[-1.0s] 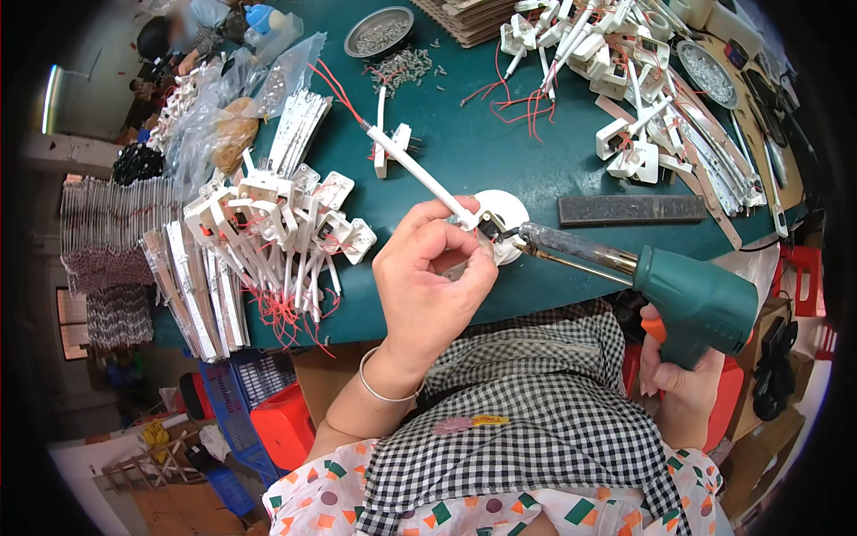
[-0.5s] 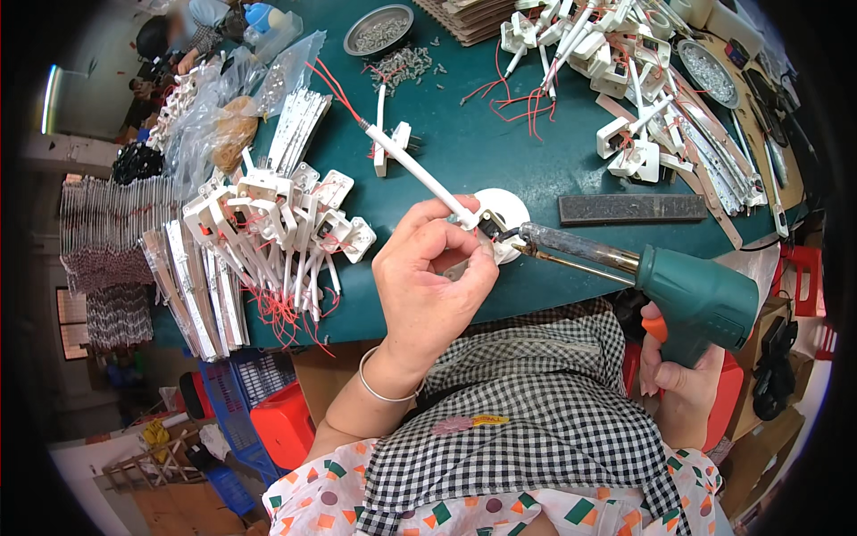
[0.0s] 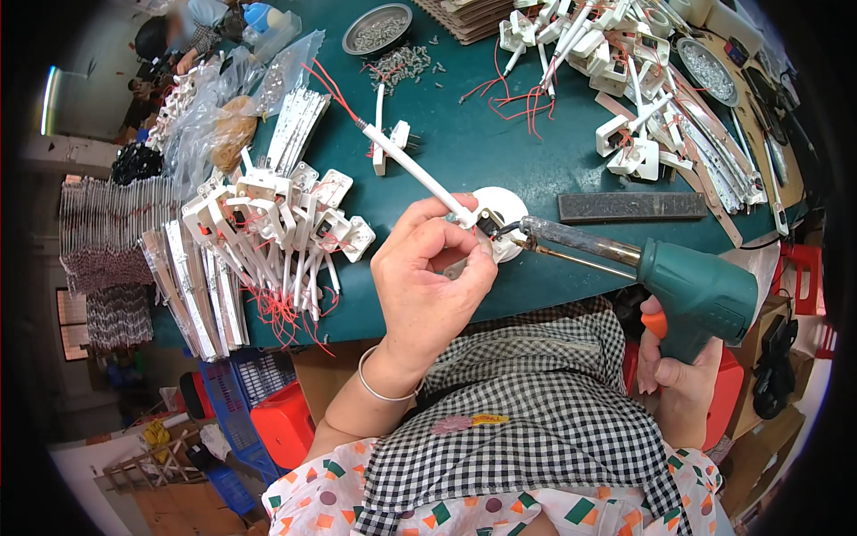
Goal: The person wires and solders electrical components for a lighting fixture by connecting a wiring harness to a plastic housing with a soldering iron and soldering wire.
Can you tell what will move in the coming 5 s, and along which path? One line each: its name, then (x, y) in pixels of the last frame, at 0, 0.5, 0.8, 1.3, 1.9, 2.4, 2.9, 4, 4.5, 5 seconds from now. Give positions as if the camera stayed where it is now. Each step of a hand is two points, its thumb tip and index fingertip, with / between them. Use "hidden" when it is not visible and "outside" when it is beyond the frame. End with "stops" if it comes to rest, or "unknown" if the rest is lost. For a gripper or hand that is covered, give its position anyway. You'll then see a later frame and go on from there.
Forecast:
green soldering gun: (672, 277) (692, 261) (757, 235) (780, 140) (727, 277) (681, 279) (685, 273) (720, 272) (716, 229) (675, 189)
white plastic housing with tube and red wires: (438, 192) (440, 190) (427, 188) (421, 200) (446, 199) (450, 199) (453, 194) (455, 200) (460, 210) (454, 203)
right hand: (652, 371)/(660, 289) (671, 361)/(675, 277) (729, 327)/(722, 247) (755, 172)/(759, 162) (693, 375)/(708, 279) (657, 374)/(661, 306) (658, 365)/(667, 289) (684, 366)/(677, 278) (689, 325)/(682, 240) (632, 283)/(646, 200)

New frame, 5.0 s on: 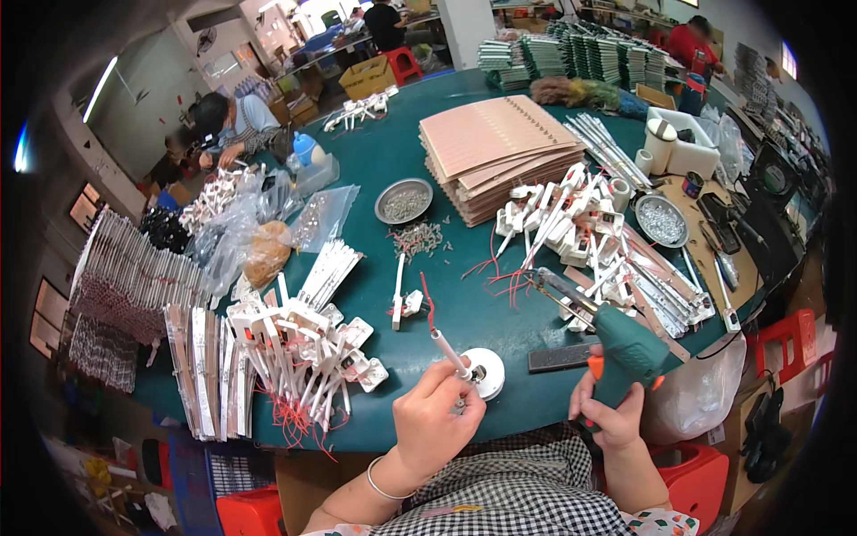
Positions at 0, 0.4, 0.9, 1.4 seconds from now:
green soldering gun: (616, 335) (592, 327) (567, 303) (517, 312)
right hand: (582, 406)/(595, 347) (550, 396)/(571, 336) (530, 366)/(540, 345) (494, 377)/(495, 344)

